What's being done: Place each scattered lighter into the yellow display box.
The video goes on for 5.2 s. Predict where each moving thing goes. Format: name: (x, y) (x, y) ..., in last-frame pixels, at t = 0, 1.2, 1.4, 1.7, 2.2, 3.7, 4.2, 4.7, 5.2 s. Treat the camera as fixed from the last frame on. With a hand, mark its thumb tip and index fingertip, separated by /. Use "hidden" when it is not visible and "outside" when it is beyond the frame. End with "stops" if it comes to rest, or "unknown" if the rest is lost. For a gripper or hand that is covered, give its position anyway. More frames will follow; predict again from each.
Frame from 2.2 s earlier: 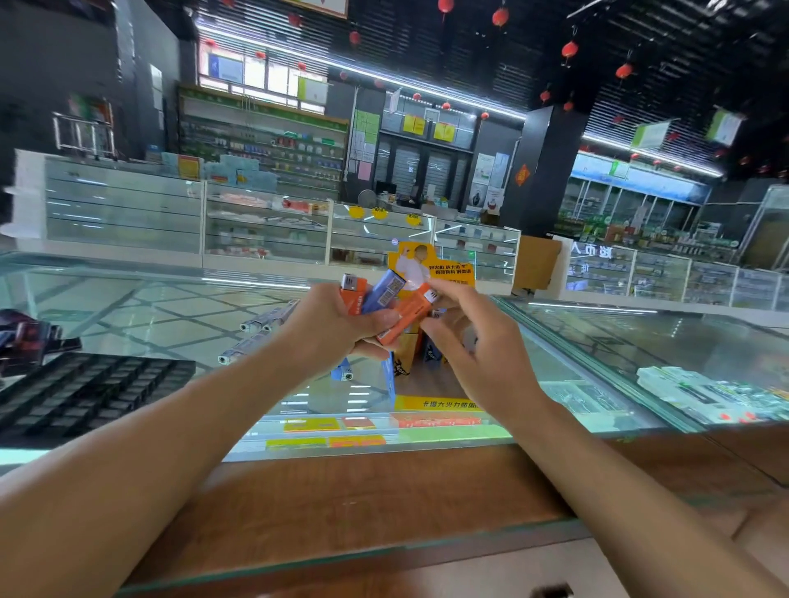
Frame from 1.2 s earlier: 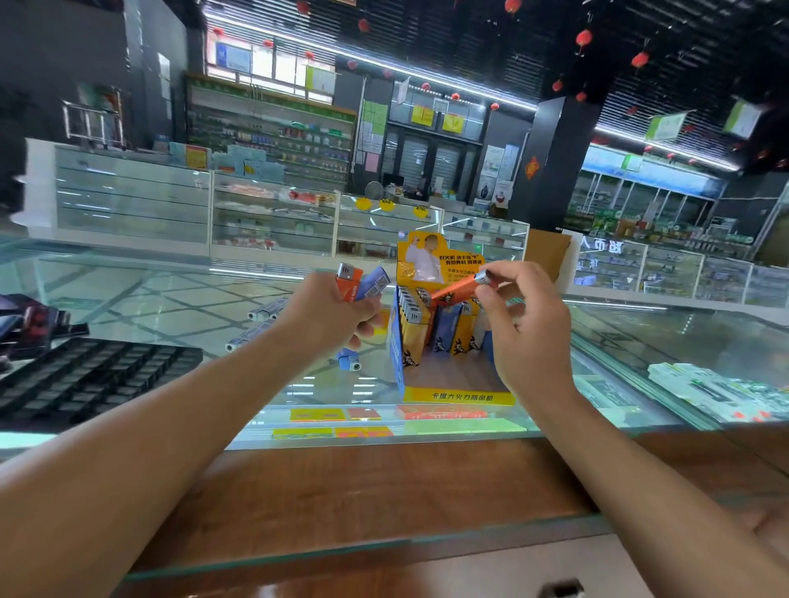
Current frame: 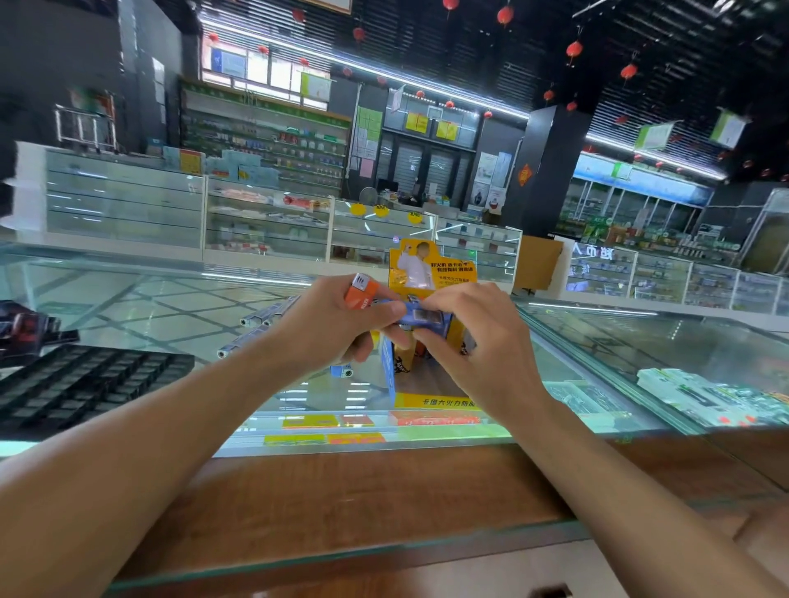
blue lighter: (419, 316) (445, 332) (440, 333) (438, 338) (438, 345) stops
orange lighter: (360, 293) (376, 315) (368, 314) (376, 292) (414, 308) (425, 340) stops
left hand: (398, 306)/(398, 313) (386, 303)/(397, 312) (365, 308)/(390, 300) (363, 303)/(374, 291) (403, 325)/(399, 310) (353, 347)/(301, 292) (290, 304)/(267, 311) (351, 356)/(297, 339) (306, 353)/(290, 323)
right hand: (422, 322)/(432, 307) (448, 335)/(455, 306) (441, 333)/(449, 308) (447, 326)/(454, 319) (432, 312)/(434, 299) (444, 322)/(440, 314) stops

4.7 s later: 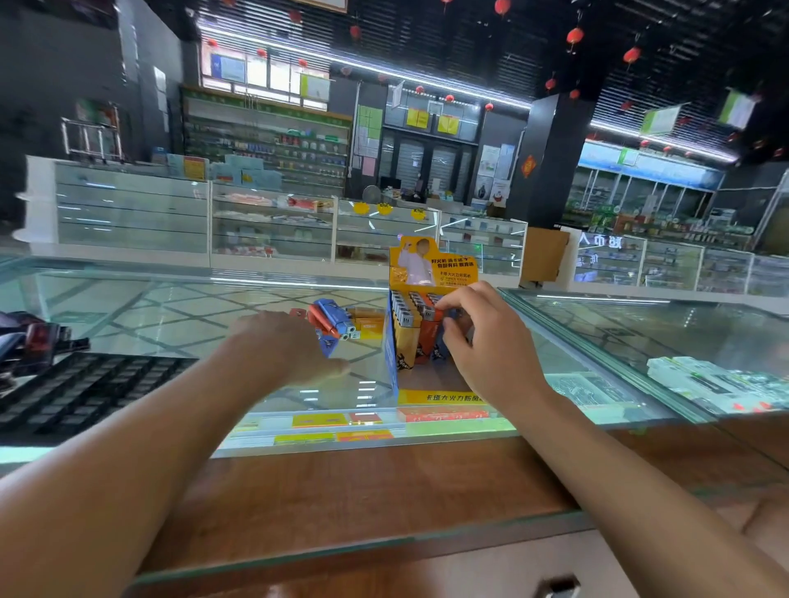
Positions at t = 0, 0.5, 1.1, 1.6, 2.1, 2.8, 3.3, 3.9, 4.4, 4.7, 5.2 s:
blue lighter: hidden hidden (351, 330) (384, 312) (446, 291) (456, 328) (442, 340) stops
white lighter: hidden hidden hidden hidden (348, 337) (355, 344) (366, 339) (358, 390) (358, 392) (380, 353) (497, 298)
white lighter: hidden hidden hidden hidden (311, 361) (331, 355) (331, 354) (363, 348) (363, 338) (325, 356) (331, 357)
white lighter: hidden hidden hidden hidden (338, 302) (335, 313) (345, 314) (350, 308) (353, 303) (355, 300) (348, 303)
left hand: (354, 355)/(301, 340) (310, 353)/(294, 324) (329, 337)/(328, 322) (384, 328)/(370, 324) (357, 306)/(360, 313) (362, 319)/(358, 335) (361, 333)/(358, 338) (372, 362)/(344, 362) (363, 358)/(345, 366) (367, 332)/(367, 342) (366, 328)/(371, 332)
right hand: (448, 318)/(440, 309) (451, 319)/(442, 305) (451, 316)/(446, 304) (410, 323)/(410, 284) (451, 306)/(453, 281) (459, 325)/(461, 300) (449, 322)/(446, 315) (448, 317)/(447, 311) (455, 310)/(446, 306) (398, 362)/(388, 338) (514, 278)/(508, 255)

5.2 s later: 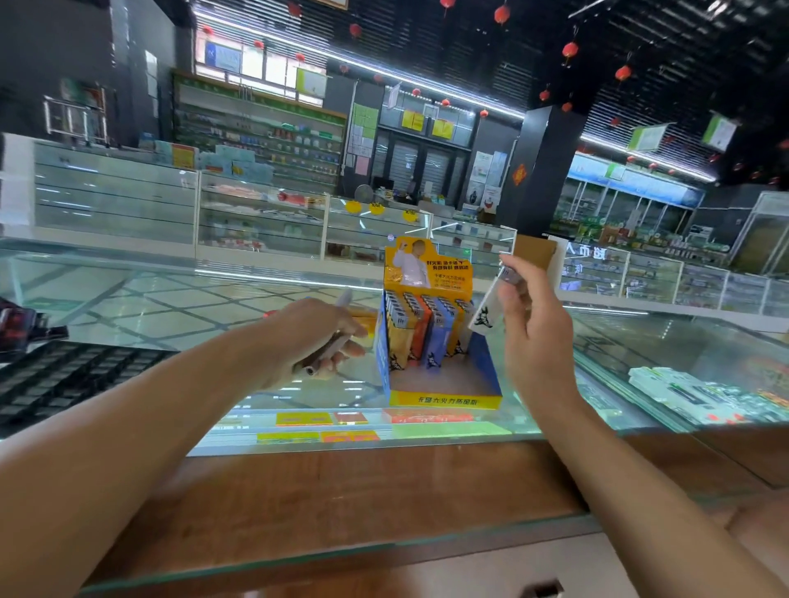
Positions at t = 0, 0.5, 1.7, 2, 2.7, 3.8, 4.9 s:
white lighter: (492, 302) (468, 333) (467, 338) (467, 339) hidden hidden hidden
white lighter: (322, 355) (330, 336) (395, 315) (440, 297) (468, 340) hidden hidden
white lighter: (341, 301) (325, 292) (348, 283) (359, 287) (344, 320) (470, 330) (473, 346)
left hand: (358, 327)/(363, 331) (344, 320)/(346, 302) (382, 296)/(371, 299) (374, 283)/(370, 300) (361, 290)/(360, 299) (353, 336)/(352, 296) (336, 334)/(323, 307)
right hand: (509, 283)/(504, 260) (471, 323)/(470, 300) (410, 333)/(419, 323) (479, 291)/(466, 278) (482, 317)/(468, 310) (484, 312)/(470, 303) (491, 319)/(483, 315)

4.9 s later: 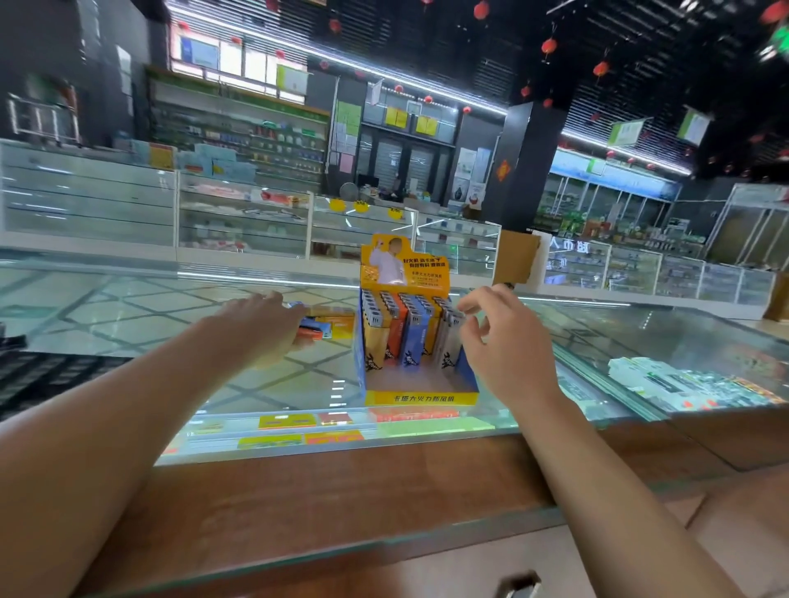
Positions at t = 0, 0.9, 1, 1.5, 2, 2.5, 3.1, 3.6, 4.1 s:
blue lighter: hidden hidden hidden (367, 300) (381, 304) (424, 337) (412, 342) (410, 348) (408, 356)
orange lighter: hidden hidden hidden (338, 308) (326, 299) (313, 308) (319, 278) (374, 325) (419, 279)
orange lighter: hidden hidden hidden (305, 365) (299, 361) (300, 353) (312, 329) (335, 373) (327, 353)
blue lighter: hidden hidden hidden hidden hidden (295, 345) (315, 315) (350, 360) (344, 335)
left hand: (313, 335)/(301, 308) (315, 314)/(308, 305) (317, 314)/(307, 305) (354, 329)/(328, 343) (349, 317)/(333, 338) (334, 322)/(330, 351) (331, 296)/(327, 335) (366, 346)/(348, 368) (358, 314)/(348, 353)
right hand: (468, 316)/(460, 312) (468, 317)/(459, 315) (467, 318)/(458, 316) (400, 301)/(386, 275) (415, 295)/(403, 284) (429, 300)/(440, 314) (414, 315)/(423, 316) (382, 318)/(376, 293) (433, 292)/(445, 272)

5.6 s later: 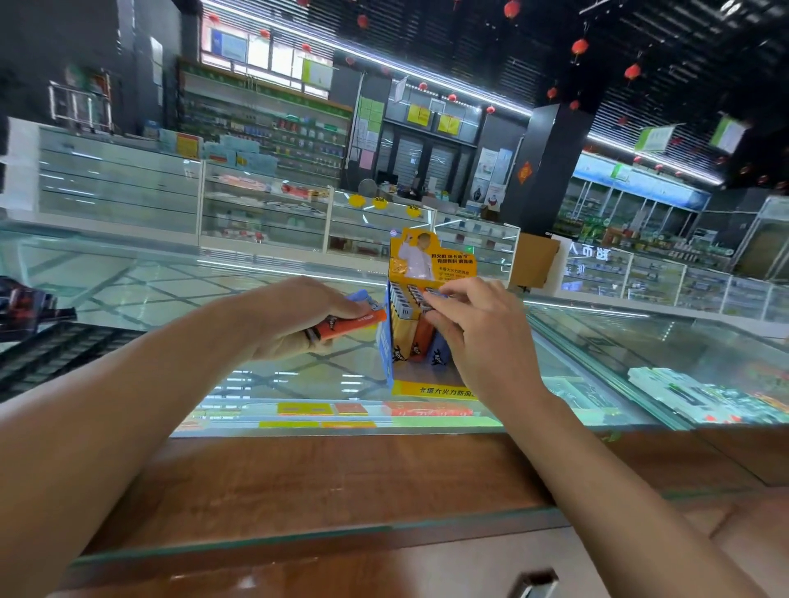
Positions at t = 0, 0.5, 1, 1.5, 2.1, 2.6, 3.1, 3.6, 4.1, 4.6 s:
orange lighter: (350, 324) (347, 310) (406, 295) (444, 304) (424, 336) stops
blue lighter: (360, 300) (361, 276) (354, 266) (346, 290) (379, 302) (391, 323) (457, 323) (445, 341) stops
left hand: (365, 314)/(366, 321) (366, 293)/(377, 289) (386, 287)/(365, 283) (359, 276)/(375, 287) (373, 292)/(383, 291) (391, 311)/(385, 303) (254, 294)/(247, 287) (287, 312)/(283, 310) (375, 327)/(374, 281) (352, 323)/(350, 312)
right hand: (434, 312)/(432, 292) (442, 302)/(438, 297) (418, 312)/(421, 286) (438, 302)/(458, 276) (436, 305)/(437, 301) (430, 310)/(422, 296) (469, 299)/(457, 286) (450, 308)/(439, 309) (443, 306)/(445, 290) (451, 309)/(454, 297)

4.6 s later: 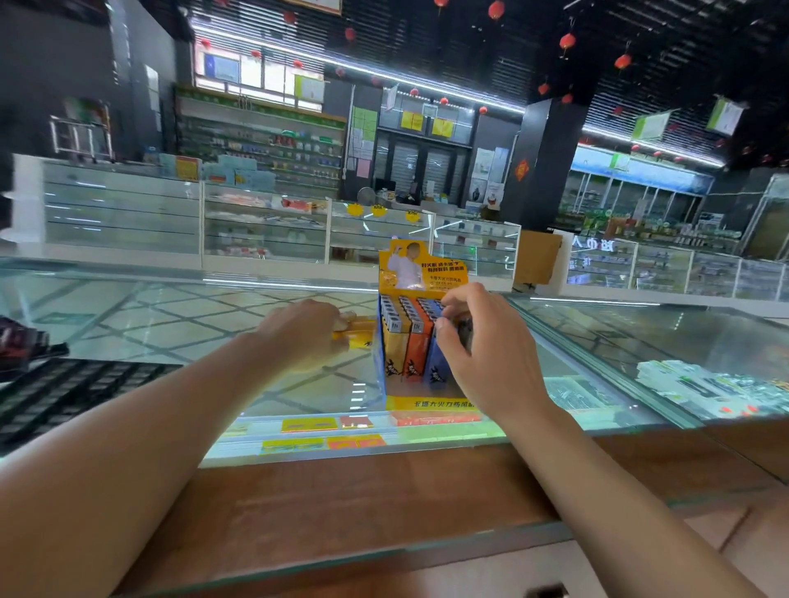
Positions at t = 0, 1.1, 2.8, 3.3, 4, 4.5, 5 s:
blue lighter: hidden hidden hidden (290, 336) (377, 333) (409, 331) (443, 313)
orange lighter: hidden hidden (225, 372) (284, 367) (383, 360) (371, 330) hidden
yellow lighter: hidden hidden (266, 348) (302, 339) (363, 322) (347, 308) (345, 313)
left hand: (347, 338)/(345, 327) (373, 334)/(382, 325) (257, 372)/(239, 356) (286, 360)/(270, 337) (397, 372)/(378, 349) (382, 343)/(367, 333) (370, 312)/(368, 327)
right hand: (442, 319)/(444, 307) (445, 320)/(446, 316) (429, 324)/(434, 320) (431, 325)/(434, 320) (410, 324)/(404, 292) (413, 337)/(413, 308) (437, 318)/(442, 267)

